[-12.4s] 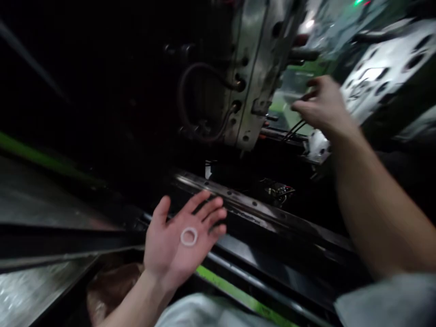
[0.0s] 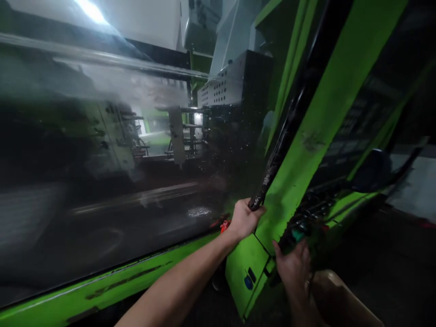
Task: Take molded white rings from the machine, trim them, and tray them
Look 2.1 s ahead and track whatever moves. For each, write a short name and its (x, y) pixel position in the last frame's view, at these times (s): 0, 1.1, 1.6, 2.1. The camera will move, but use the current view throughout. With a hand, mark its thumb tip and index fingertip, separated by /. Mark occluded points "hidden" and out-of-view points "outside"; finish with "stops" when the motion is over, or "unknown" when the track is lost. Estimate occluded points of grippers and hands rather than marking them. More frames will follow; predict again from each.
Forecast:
sliding machine door with window and black handle: (136, 163) (136, 159) (157, 167) (157, 167)
left hand: (270, 205)/(251, 214) (265, 213)/(254, 218) unknown

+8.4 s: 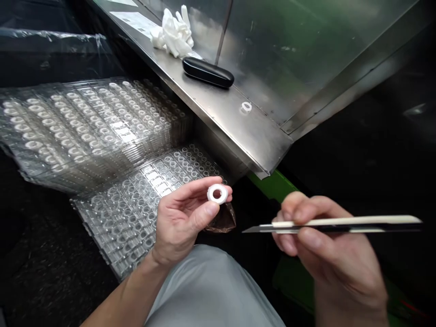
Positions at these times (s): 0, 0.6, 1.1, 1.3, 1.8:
cream and black utility knife: (337, 225) (326, 203) (312, 204) (313, 196) (324, 194)
thick white molded ring: (217, 193) (208, 190) (204, 191) (209, 193) (218, 198)
left hand: (221, 202)/(220, 180) (207, 198)/(211, 176) (203, 200)/(207, 178) (211, 205)/(211, 180) (221, 210)/(222, 184)
right hand: (298, 226)/(294, 222) (261, 219)/(251, 186) (244, 224)/(236, 204) (261, 200)/(262, 191) (252, 198)/(248, 197)

